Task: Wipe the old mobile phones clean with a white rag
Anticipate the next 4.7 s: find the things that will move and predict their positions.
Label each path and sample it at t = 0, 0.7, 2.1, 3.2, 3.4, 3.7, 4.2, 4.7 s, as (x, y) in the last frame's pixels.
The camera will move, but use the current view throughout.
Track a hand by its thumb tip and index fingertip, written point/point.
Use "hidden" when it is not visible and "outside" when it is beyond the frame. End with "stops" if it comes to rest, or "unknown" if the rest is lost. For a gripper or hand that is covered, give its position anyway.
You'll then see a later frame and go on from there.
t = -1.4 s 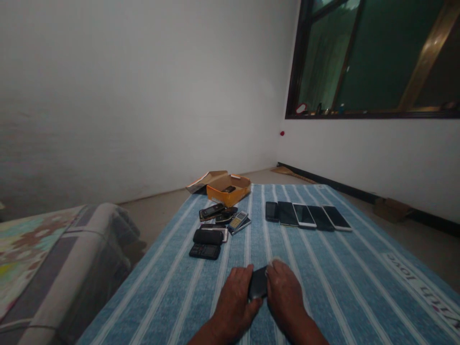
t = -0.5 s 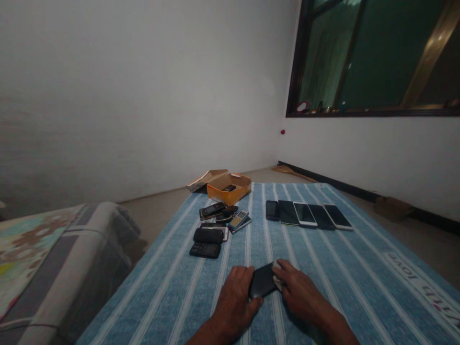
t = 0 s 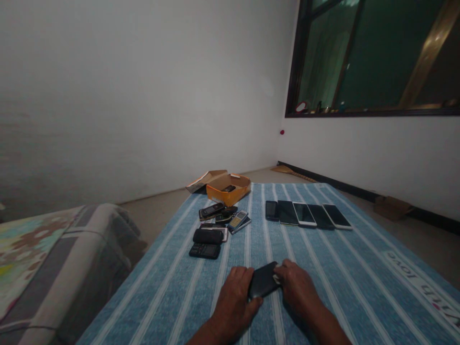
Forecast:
small white rag: (277, 279) (274, 271) (277, 273) (276, 272) (279, 276) (276, 274) (262, 282) (270, 276)
right hand: (284, 277)/(274, 280) (282, 272)/(273, 272) (285, 275)/(279, 278) (283, 273)/(279, 278) (285, 278)/(281, 282) (285, 276)/(278, 280) (273, 286)/(264, 283) (279, 282)/(270, 281)

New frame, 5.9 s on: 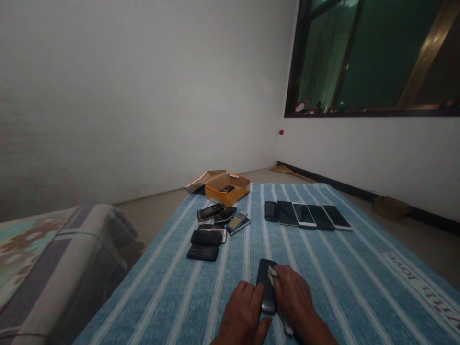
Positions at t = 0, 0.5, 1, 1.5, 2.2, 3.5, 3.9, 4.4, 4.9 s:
dark gray mobile phone: (267, 286) (265, 286) (264, 284) (264, 284) (263, 281) (262, 280) (258, 280) (263, 283) (263, 282)
small white rag: (272, 274) (268, 272) (267, 271) (267, 278) (266, 280) (270, 289) (264, 280) (263, 274) (267, 266)
left hand: (259, 319)/(265, 288) (266, 334)/(263, 266) (268, 332)/(267, 259) (268, 327)/(265, 258) (268, 320)/(264, 258) (265, 315)/(264, 260) (258, 287)/(268, 264) (256, 271)/(261, 266) (266, 293)/(260, 258)
right hand: (280, 278)/(272, 272) (276, 275)/(267, 272) (274, 272)/(265, 268) (276, 281)/(268, 282) (274, 288)/(266, 285) (275, 266)/(267, 259) (270, 269)/(260, 263) (271, 285)/(253, 271) (276, 278)/(262, 271)

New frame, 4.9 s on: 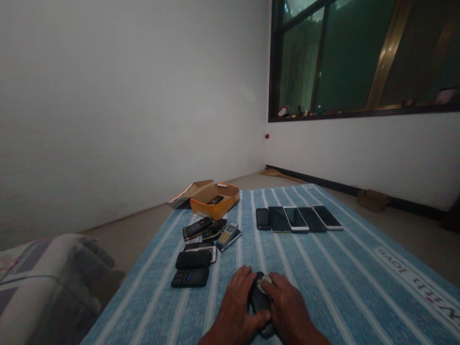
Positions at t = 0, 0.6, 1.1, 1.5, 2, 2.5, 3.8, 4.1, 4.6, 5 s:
left hand: (265, 317)/(256, 276) outside/(259, 276) outside/(260, 276) outside/(260, 276) (269, 344)/(260, 276) (269, 340)/(260, 275) (267, 336)/(259, 277) (268, 336)/(259, 277) stops
right hand: (274, 296)/(259, 290) (278, 303)/(265, 304) (267, 291)/(255, 284) (270, 300)/(262, 296) (269, 308)/(264, 301) (271, 310)/(265, 303) (269, 303)/(260, 292) (271, 305)/(263, 297) (266, 300)/(258, 286) (269, 304)/(263, 298)

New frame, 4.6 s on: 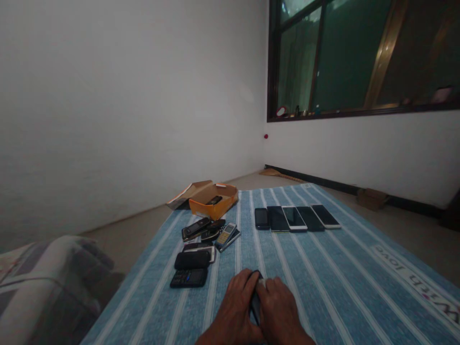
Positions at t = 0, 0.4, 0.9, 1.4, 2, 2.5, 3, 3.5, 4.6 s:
right hand: (264, 299)/(257, 286) (267, 303)/(262, 297) (263, 299)/(256, 286) (262, 296)/(254, 282) (265, 302)/(258, 289) (272, 307)/(265, 302) unknown

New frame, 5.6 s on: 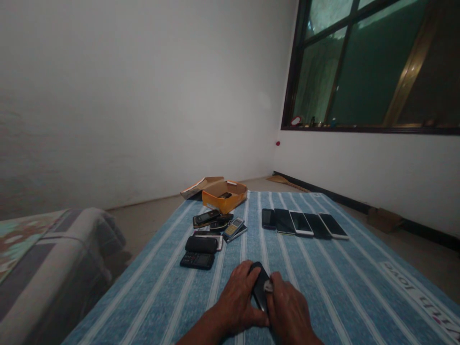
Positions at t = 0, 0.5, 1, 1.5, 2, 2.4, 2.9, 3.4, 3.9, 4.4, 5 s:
small white rag: (268, 286) (262, 293) (266, 293) hidden hidden hidden hidden hidden hidden (260, 259) (261, 262)
left hand: (265, 324)/(262, 270) (263, 325)/(261, 270) (264, 325)/(261, 271) (259, 314)/(261, 269) (264, 323)/(258, 266) (263, 325)/(257, 262) (266, 325)/(256, 259) (270, 326)/(261, 260) (268, 331)/(256, 260) (268, 329)/(257, 258) (269, 331)/(260, 260)
right hand: (276, 292)/(269, 284) (271, 305)/(261, 304) (273, 306)/(263, 308) (255, 301)/(245, 299) (250, 296)/(239, 286) (250, 283)/(240, 277) (253, 268)/(247, 273) (256, 269)/(251, 271) (257, 266)/(254, 271) (254, 266)/(251, 272) (259, 266)/(256, 271)

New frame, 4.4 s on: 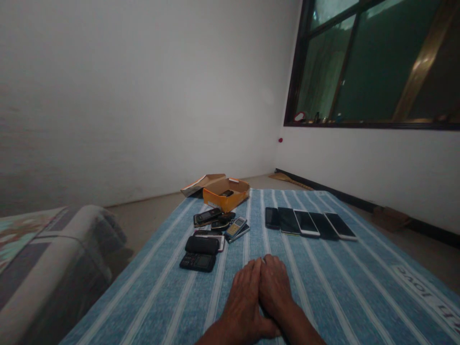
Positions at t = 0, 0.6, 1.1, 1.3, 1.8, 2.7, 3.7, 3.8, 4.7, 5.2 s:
right hand: (258, 268)/(254, 274) (262, 268)/(259, 274) (267, 267)/(265, 274) (268, 267)/(267, 274) (264, 268)/(260, 273) stops

